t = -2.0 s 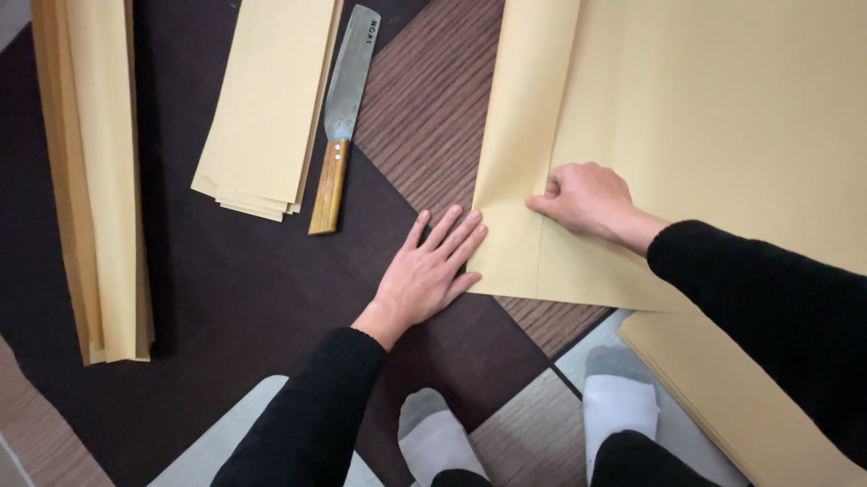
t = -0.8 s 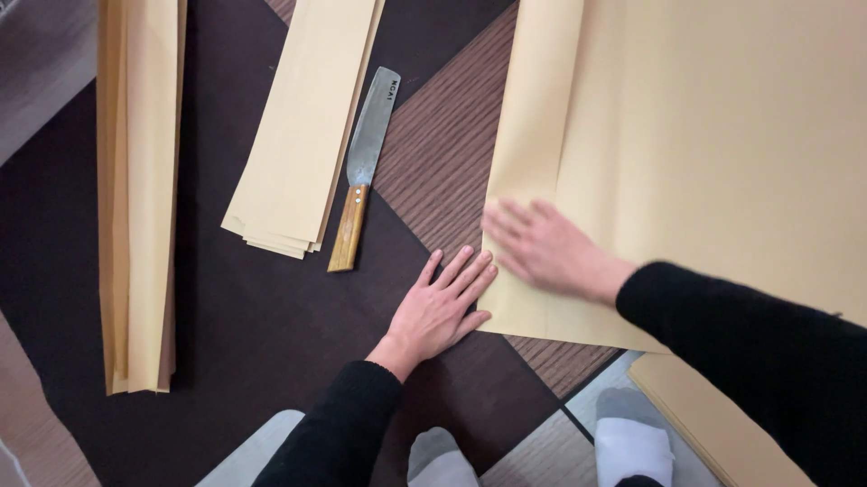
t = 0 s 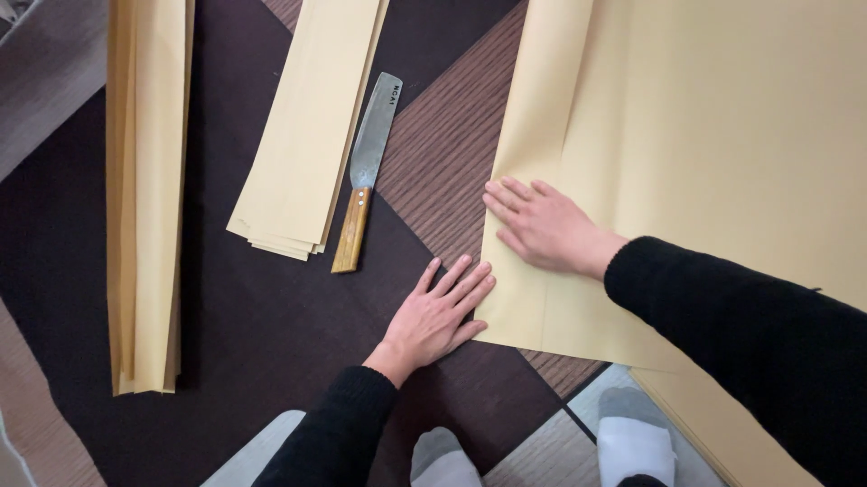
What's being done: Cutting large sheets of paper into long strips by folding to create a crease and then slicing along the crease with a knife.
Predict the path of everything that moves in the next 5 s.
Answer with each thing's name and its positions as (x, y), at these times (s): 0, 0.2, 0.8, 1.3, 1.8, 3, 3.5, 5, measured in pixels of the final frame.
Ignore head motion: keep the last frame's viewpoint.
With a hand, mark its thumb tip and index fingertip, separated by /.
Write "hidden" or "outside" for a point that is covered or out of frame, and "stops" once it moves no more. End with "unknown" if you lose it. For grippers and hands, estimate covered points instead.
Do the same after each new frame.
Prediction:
large yellow paper sheet: (698, 129) (696, 128) (684, 133) (680, 138) (685, 124) (679, 114) stops
left hand: (488, 326)/(496, 277) (487, 325)/(495, 276) (482, 291)/(495, 253) (476, 370)/(494, 335) (484, 290)/(491, 256) (490, 277)/(497, 231) (491, 279)/(497, 233) (515, 181)/(521, 135)
right hand: (498, 236)/(486, 201) (502, 283)/(481, 250) (503, 234)/(485, 204) (503, 231)/(486, 206) (501, 232)/(485, 204) (501, 191)/(487, 160) (507, 153)/(494, 128) (525, 107)/(508, 84)

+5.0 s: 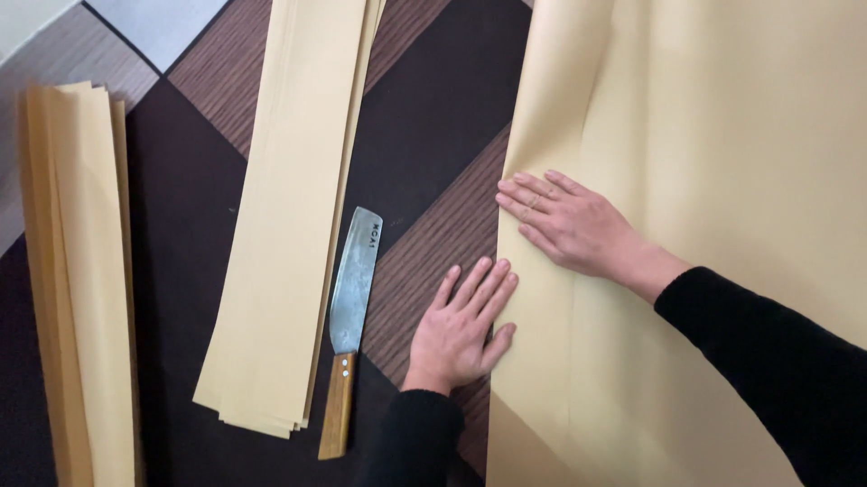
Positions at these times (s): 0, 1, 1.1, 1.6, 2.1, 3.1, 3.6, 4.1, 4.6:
large yellow paper sheet: (704, 271) (712, 268) (711, 267) (704, 263) (703, 264) (697, 254) (696, 252) (693, 260) (713, 289)
right hand: (518, 229)/(497, 199) (502, 226)/(497, 178) (500, 211)/(495, 164) (490, 132)/(499, 87) (477, 150)/(495, 99) (486, 77)/(503, 32) (485, 52)/(503, 9) (486, 75)/(503, 31) (526, 281)/(526, 236)

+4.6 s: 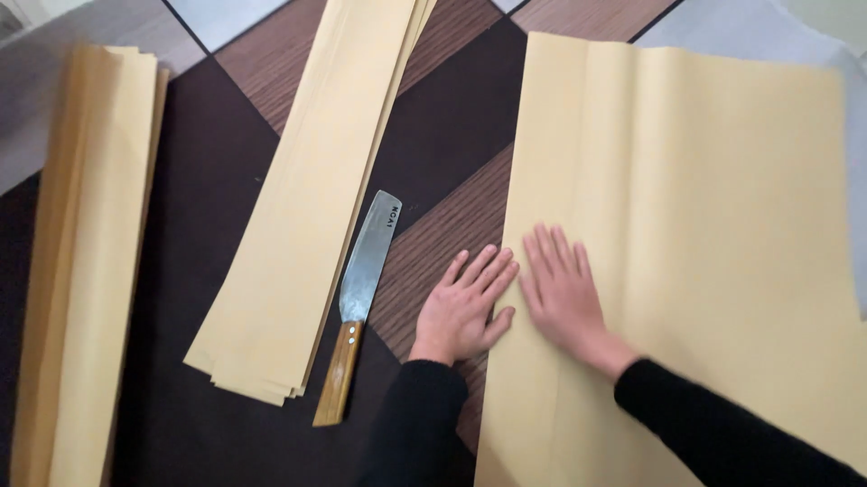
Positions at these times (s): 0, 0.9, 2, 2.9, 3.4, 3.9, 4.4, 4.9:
knife with wooden handle: (356, 307) (356, 307) (359, 368) outside outside outside outside outside
large yellow paper sheet: (684, 284) (694, 298) (679, 286) (667, 308) (648, 308) (640, 306) stops
left hand: (513, 314)/(518, 264) (459, 434)/(471, 389) (361, 421)/(333, 371) outside outside outside outside outside
right hand: (521, 277)/(524, 236) (494, 333)/(500, 286) (485, 342)/(489, 293) (478, 347)/(478, 296) (470, 354)/(477, 296) stops

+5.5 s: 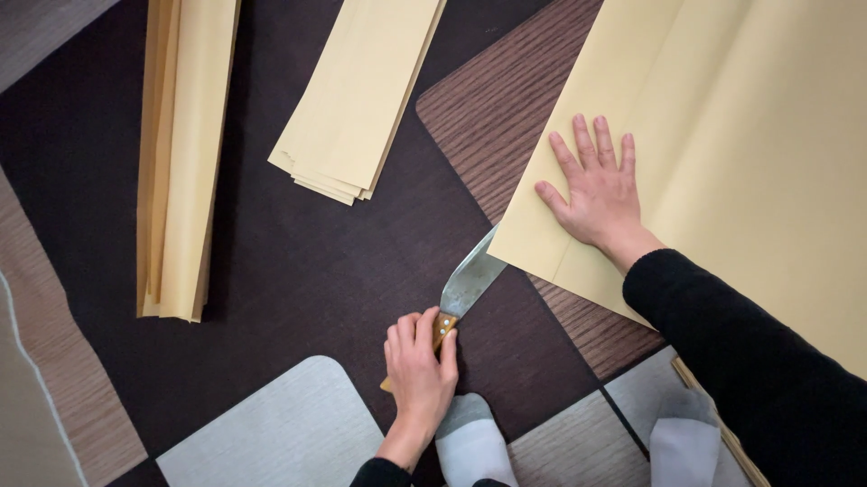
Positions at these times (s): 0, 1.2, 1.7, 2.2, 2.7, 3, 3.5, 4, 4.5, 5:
knife with wooden handle: (458, 299) (460, 297) (465, 277) (471, 254) (474, 234) (477, 225) (480, 228) (481, 226) (482, 237) (485, 229)
large yellow paper sheet: (732, 129) (735, 127) (739, 127) (752, 115) (760, 110) (770, 106) (790, 87) (744, 111) (741, 119) (742, 117)
left hand: (451, 333)/(437, 310) (453, 332)/(438, 311) (457, 312)/(444, 290) (463, 288)/(450, 266) (469, 269)/(455, 246) (470, 264)/(455, 233) (534, 281)/(532, 250) (496, 264)/(480, 232) (473, 268)/(459, 244) (475, 261)/(463, 235)
right hand: (537, 182)/(551, 133) (538, 195)/(559, 140) (538, 196)/(563, 138) (537, 198)/(566, 137) (533, 201)/(564, 142) (531, 201)/(559, 144) (556, 136)/(583, 91) (574, 78)/(596, 28) (582, 72)/(596, 29) (587, 70)/(595, 29)

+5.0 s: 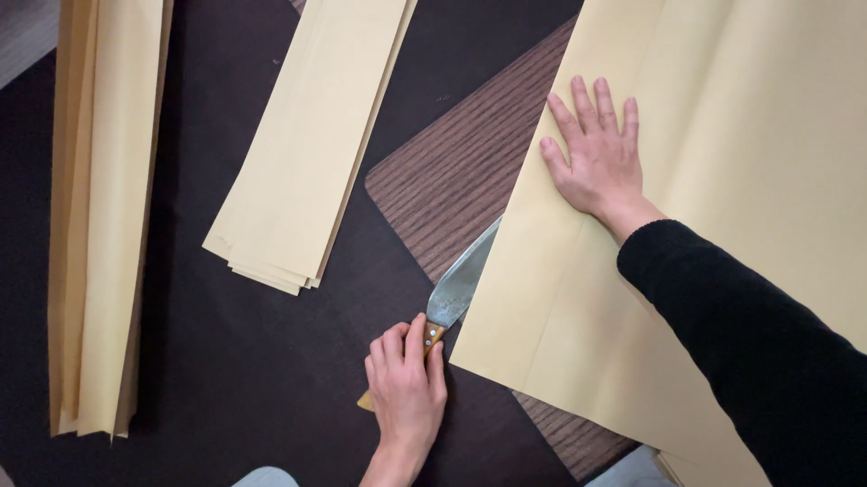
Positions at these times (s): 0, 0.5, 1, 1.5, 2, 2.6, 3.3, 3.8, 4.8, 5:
knife with wooden handle: (444, 310) (450, 283) (456, 261) (463, 237) (470, 211) (469, 210) (472, 226) (478, 215) (492, 168) (495, 160)
large yellow paper sheet: (704, 192) (713, 186) (721, 184) (730, 185) (741, 191) (730, 178) (727, 186) (730, 182) (732, 193) (735, 195)
left hand: (436, 345)/(422, 317) (441, 320)/(427, 292) (446, 298)/(433, 270) (456, 274)/(442, 245) (462, 250)/(449, 220) (529, 273)/(524, 244) (467, 256)/(448, 234) (473, 245)/(454, 224) (489, 202)/(470, 177) (490, 196)/(473, 170)
right hand: (544, 139)/(550, 93) (552, 136)/(565, 87) (555, 135)/(569, 85) (555, 141)/(567, 93) (556, 143)/(568, 94) (557, 91)/(569, 49) (570, 73)/(584, 22) (576, 70)/(587, 20) (575, 79)/(591, 23) (575, 80)/(594, 23)

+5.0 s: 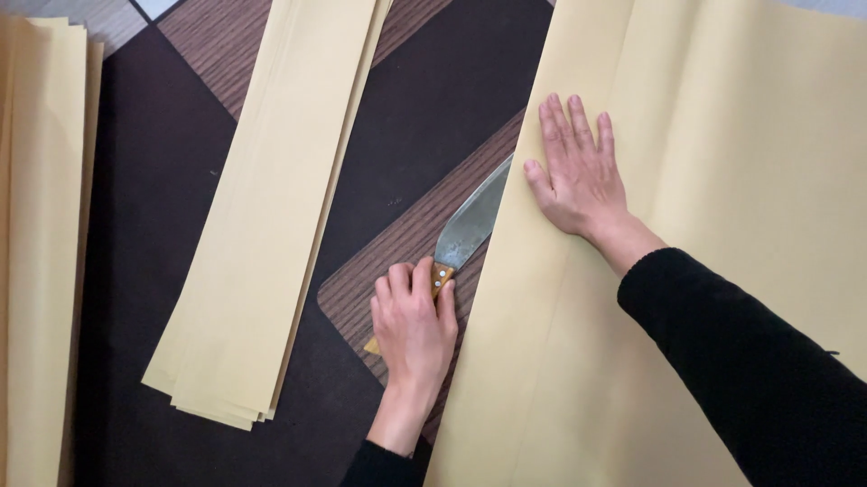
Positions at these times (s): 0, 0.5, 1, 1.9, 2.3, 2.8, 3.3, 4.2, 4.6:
knife with wooden handle: (452, 250) (457, 225) (466, 227) (481, 173) (485, 160) (489, 141) (493, 120) (500, 84) (504, 71)
left hand: (451, 289)/(430, 265) (458, 263)/(436, 238) (463, 266)/(446, 240) (480, 212)/(460, 185) (484, 197)/(464, 173) (487, 178)/(468, 155) (490, 157)/(472, 134) (499, 121)/(478, 100) (501, 107)/(482, 88)

